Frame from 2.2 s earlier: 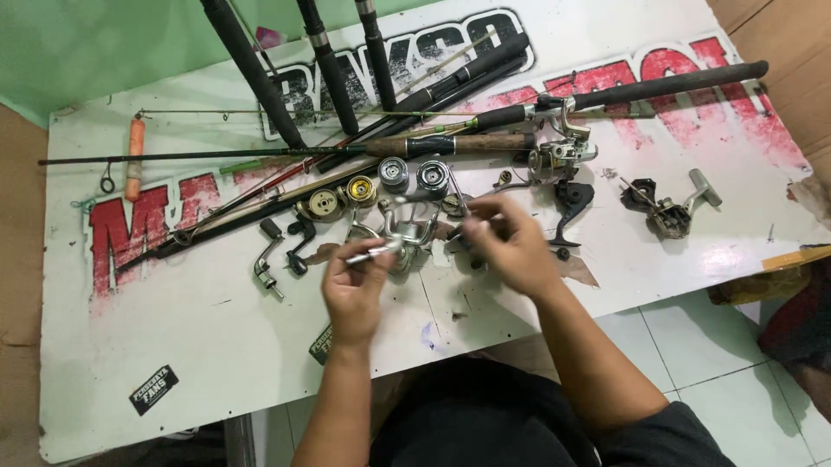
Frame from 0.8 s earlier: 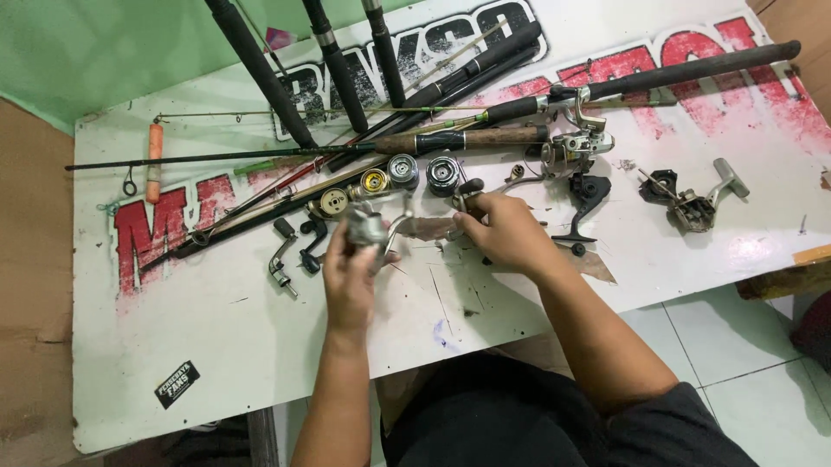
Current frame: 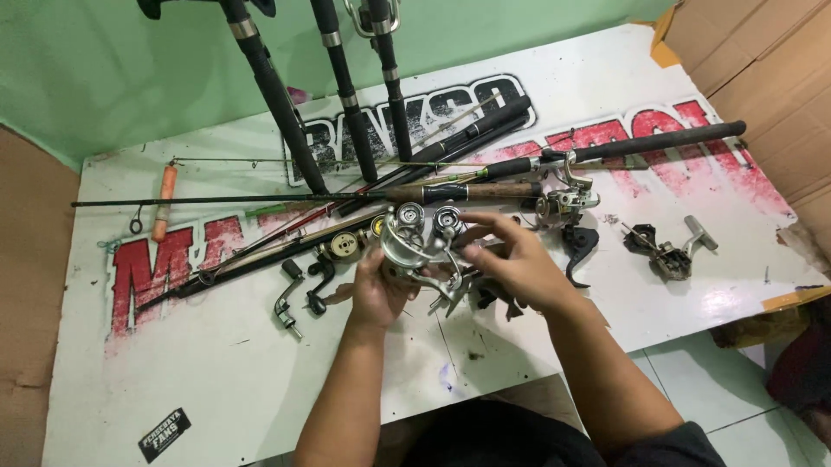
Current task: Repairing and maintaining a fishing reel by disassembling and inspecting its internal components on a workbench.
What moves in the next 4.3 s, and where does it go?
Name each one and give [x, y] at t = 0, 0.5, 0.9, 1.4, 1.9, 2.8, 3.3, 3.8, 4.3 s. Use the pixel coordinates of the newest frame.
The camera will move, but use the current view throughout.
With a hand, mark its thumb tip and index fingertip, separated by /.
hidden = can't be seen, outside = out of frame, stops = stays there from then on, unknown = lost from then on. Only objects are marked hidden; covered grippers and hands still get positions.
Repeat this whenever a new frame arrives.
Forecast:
silver spinning reel body: [405, 270] [427, 274] [433, 270] [424, 268] [423, 266] [412, 256] [411, 258] [412, 259] [401, 263]
silver reel rotor with bail wire: [410, 243] [430, 247] [435, 243] [437, 246] [436, 247] [437, 241] [449, 256] [454, 254] [458, 248]
dark gray-brown cleaning scrap: [497, 293] [487, 256] [490, 259] [495, 310] [487, 309] [497, 308] [522, 309] [492, 271] [500, 299]
left hand: [374, 246]/[401, 233] [398, 252]/[417, 227] [404, 252]/[414, 239] [419, 263]/[408, 232] [418, 263]/[409, 231] [416, 257]/[409, 225] [431, 275]/[424, 236] [435, 275]/[429, 243] [421, 273]/[415, 241]
right hand: [462, 250]/[458, 214] [453, 257]/[453, 237] [453, 256]/[456, 240] [445, 265]/[451, 244] [449, 262]/[453, 242] [442, 266]/[449, 246] [474, 273]/[450, 233] [441, 280]/[456, 266] [443, 274]/[454, 264]

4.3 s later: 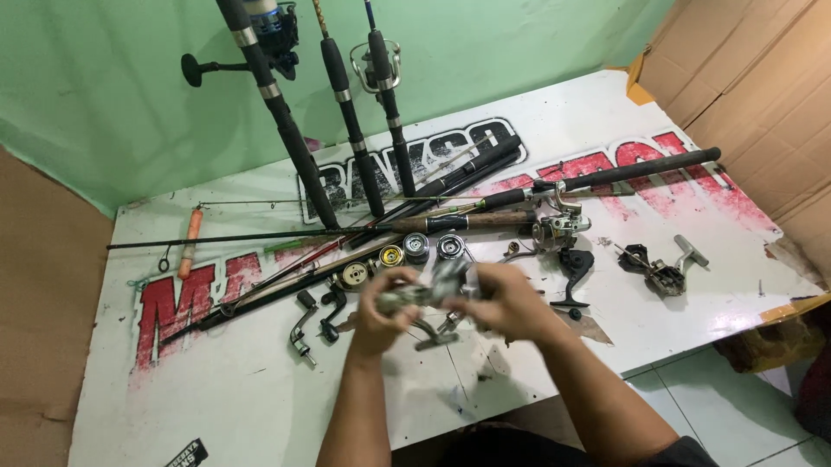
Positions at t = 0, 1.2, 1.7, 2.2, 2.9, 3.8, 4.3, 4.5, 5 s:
silver spinning reel body: [403, 300] [399, 280] [420, 280] stops
silver reel rotor with bail wire: [451, 280] hidden hidden [441, 315] stops
dark gray-brown cleaning scrap: [491, 327] [464, 350] [462, 339] [471, 295] [472, 307] [469, 308] [473, 334] [476, 306] [471, 302]
left hand: [421, 309]/[415, 279] [425, 286]/[400, 262] [433, 302]/[419, 266] [410, 289]/[408, 268] [410, 286]/[411, 253] [427, 291]/[416, 270] [415, 295]/[416, 276] stops
right hand: [439, 305]/[448, 296] [415, 295]/[420, 281] [431, 285]/[437, 268] [429, 288]/[433, 266] [437, 293]/[438, 279] [442, 288]/[444, 286] [442, 294]/[444, 288] [444, 291]/[447, 286] [435, 295]/[439, 286]

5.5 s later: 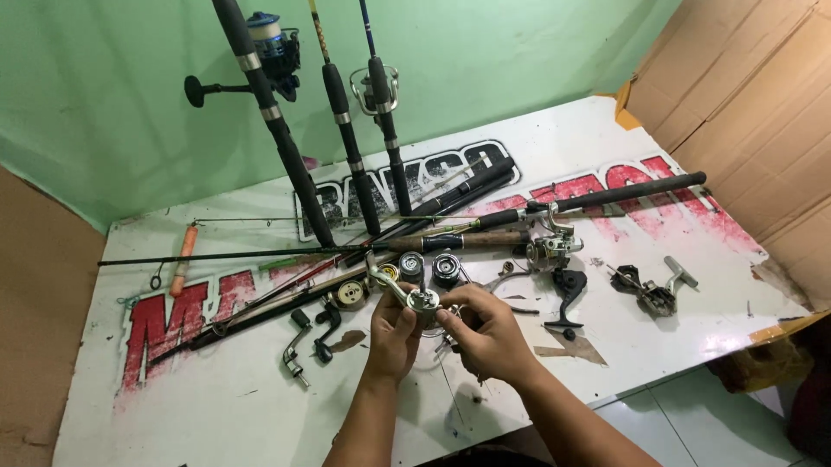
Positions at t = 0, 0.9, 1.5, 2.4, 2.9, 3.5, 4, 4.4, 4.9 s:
dark gray-brown cleaning scrap: [470, 322] [463, 317] [464, 315] [461, 322] [480, 313] [481, 318] [481, 305] [459, 324] [462, 325]
left hand: [409, 311]/[414, 288] [422, 308]/[410, 286] [418, 309]/[402, 270] [415, 299]/[403, 274] [439, 312]/[427, 293] [431, 306]/[425, 282] [448, 312]/[423, 279] [417, 300]/[403, 283] [405, 301]/[400, 279]
right hand: [443, 319]/[437, 309] [435, 304]/[442, 301] [431, 304]/[430, 292] [433, 318]/[437, 307] [448, 303]/[445, 297] [454, 293]/[455, 291] [453, 291]/[454, 291] [427, 325]/[432, 309] [430, 323]/[426, 312]

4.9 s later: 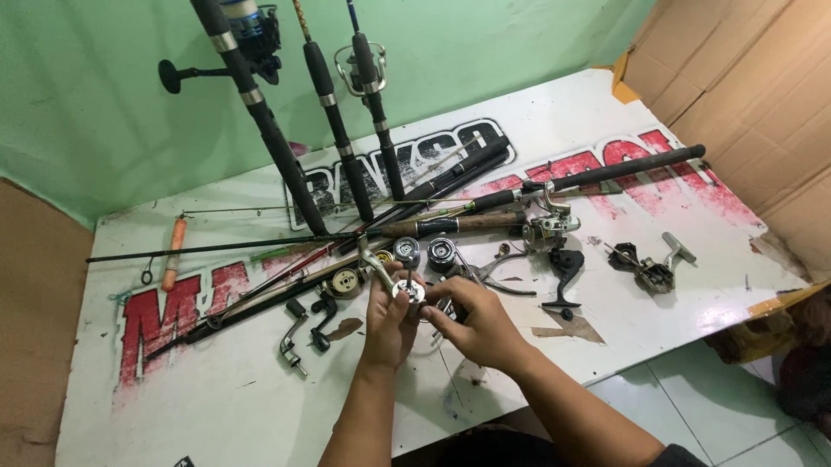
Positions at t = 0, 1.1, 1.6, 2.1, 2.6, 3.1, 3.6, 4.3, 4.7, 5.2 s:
silver spinning reel body: [406, 291] [370, 291] [378, 293] [398, 301] [401, 301] [404, 301] [396, 291] [408, 288] stops
dark gray-brown cleaning scrap: [458, 311] [526, 255] [508, 257] [423, 306] [427, 311] [433, 315] [435, 316] [446, 309] [450, 308] [460, 295]
left hand: [400, 289]/[396, 266] [391, 295]/[355, 254] [379, 295]/[370, 255] [380, 308]/[392, 259] [414, 313]/[406, 267] [405, 317]/[418, 264] [403, 298]/[392, 256] [404, 296]/[385, 266] [422, 302]/[390, 288] [414, 294]/[395, 261]
right hand: [426, 310]/[422, 299] [542, 257]/[540, 233] [506, 259]/[511, 232] [415, 297]/[404, 287] [420, 309]/[411, 295] [421, 310]/[414, 297] [422, 312]/[417, 306] [427, 303]/[427, 290] [428, 304]/[433, 298] [447, 293]/[443, 274]

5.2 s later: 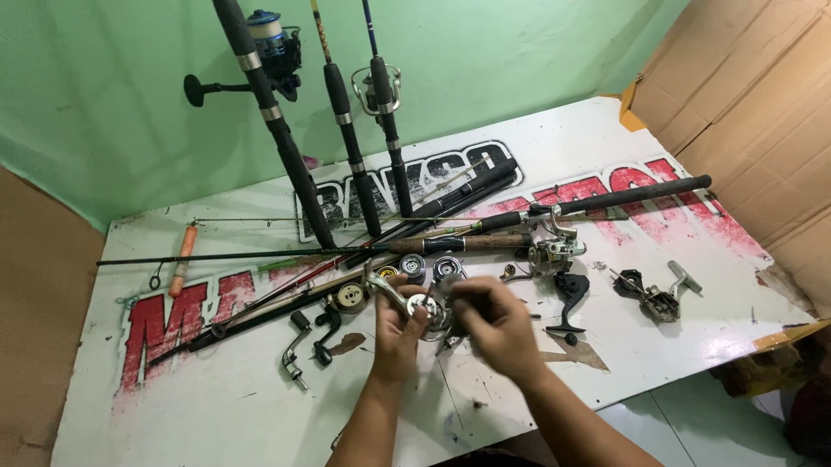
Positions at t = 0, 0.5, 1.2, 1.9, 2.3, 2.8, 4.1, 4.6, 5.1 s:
dark gray-brown cleaning scrap: [467, 311] [458, 320] [460, 324] [453, 325] [453, 324] [454, 319] [458, 302] stops
left hand: [422, 309]/[403, 276] [430, 326]/[422, 284] [429, 319]/[414, 274] [429, 314]/[414, 304] [430, 303]/[421, 300] [431, 302]/[421, 301] [438, 284]/[430, 284] [436, 285]/[429, 287] [443, 292]/[432, 291]
right hand: [454, 309]/[451, 290] [442, 320]/[439, 308] [446, 327]/[446, 315] [443, 324]/[445, 316] [438, 314]/[438, 315] [439, 311]/[438, 307] [448, 293]/[445, 285] stops

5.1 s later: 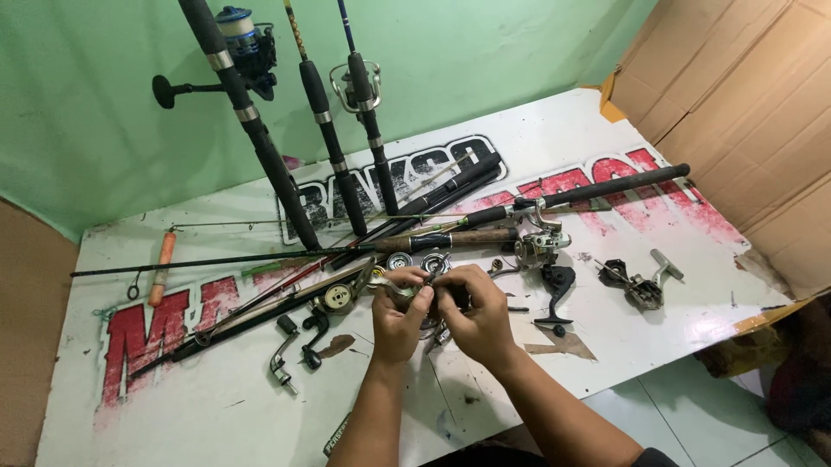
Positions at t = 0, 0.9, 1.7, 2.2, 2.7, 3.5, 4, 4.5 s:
dark gray-brown cleaning scrap: [451, 298] [447, 307] [446, 306] [439, 307] [440, 309] stops
left hand: [431, 288]/[420, 287] [429, 293]/[414, 289] [421, 297]/[411, 293] [418, 298]/[407, 297] [417, 299]/[408, 297] [413, 291]/[401, 262] [404, 300]/[394, 257] [408, 305]/[399, 254]
right hand: [439, 289]/[435, 283] [437, 300]/[434, 295] [436, 300]/[433, 292] [432, 296]/[428, 292] [432, 299]/[426, 295] [430, 305]/[427, 298] [427, 305]/[424, 298] [424, 306]/[428, 291]

